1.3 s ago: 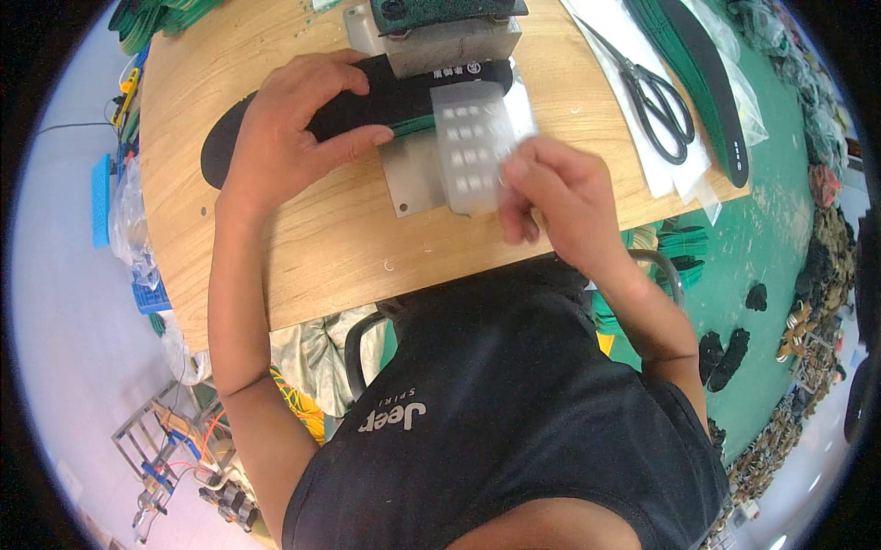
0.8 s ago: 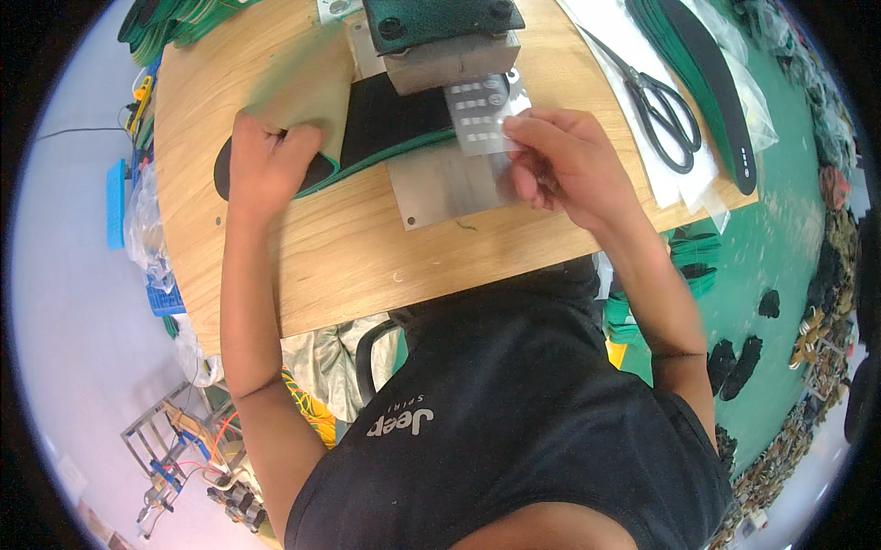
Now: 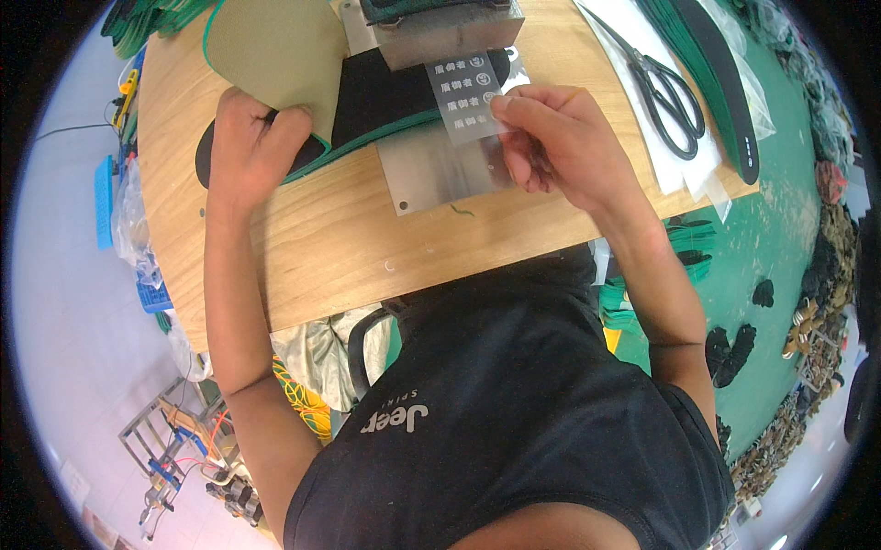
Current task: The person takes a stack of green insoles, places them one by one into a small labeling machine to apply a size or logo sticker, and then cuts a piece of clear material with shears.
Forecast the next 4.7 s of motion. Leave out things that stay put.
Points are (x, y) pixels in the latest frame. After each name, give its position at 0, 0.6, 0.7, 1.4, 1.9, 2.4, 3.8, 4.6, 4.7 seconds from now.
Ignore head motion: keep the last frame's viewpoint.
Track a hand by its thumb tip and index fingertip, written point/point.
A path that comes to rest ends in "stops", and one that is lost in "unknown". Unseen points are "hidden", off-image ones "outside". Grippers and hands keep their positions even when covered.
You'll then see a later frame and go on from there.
clear logo transfer sheet: (467, 96) (468, 96) (470, 101) (471, 93) (528, 73) (470, 80) (459, 94) (530, 59) (470, 82)
left hand: (294, 107)/(289, 113) (298, 112)/(293, 114) (301, 112)/(296, 115) (377, 127)/(346, 40) (287, 95)/(290, 66) (311, 81)/(300, 70) (366, 97)/(339, 61) (318, 102)/(310, 68) (259, 88)/(261, 70)
right hand: (500, 99)/(506, 137) (500, 100)/(506, 137) (499, 98)/(506, 134) (506, 102)/(499, 132) (564, 71)/(554, 100) (506, 82)/(507, 116) (492, 84)/(495, 118) (562, 73)/(546, 95) (509, 80)/(505, 110)

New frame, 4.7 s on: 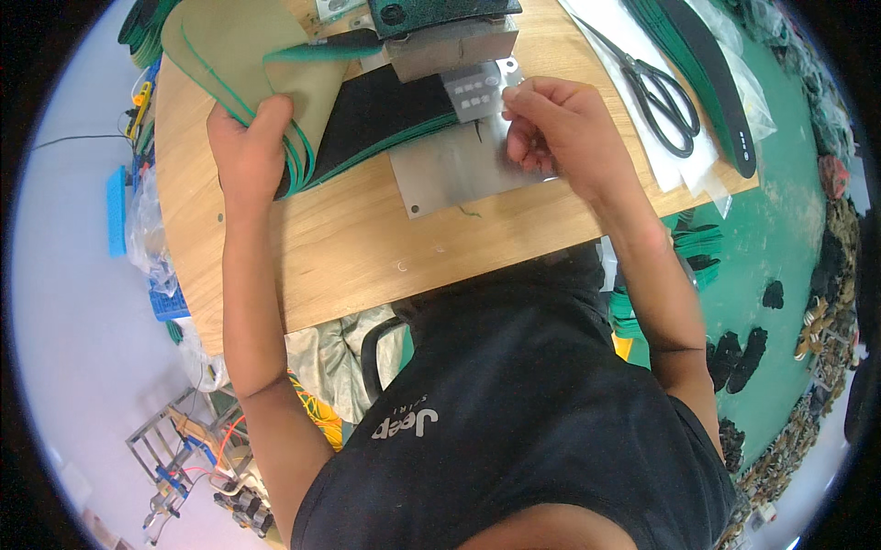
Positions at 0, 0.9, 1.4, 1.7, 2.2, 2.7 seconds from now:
clear logo transfer sheet: (475, 91) (461, 89) (462, 90) (462, 90) (457, 84) (599, 69)
left hand: (279, 97)/(280, 80) (299, 96)/(298, 93) (341, 95)/(337, 80) (360, 101)/(353, 76) (397, 135)/(364, 63) (288, 95)/(284, 76)
right hand: (511, 89)/(509, 117) (490, 84)/(493, 112) (589, 104)/(575, 124) (537, 131)/(536, 105) (494, 115)/(482, 88) (643, 83)/(642, 66)

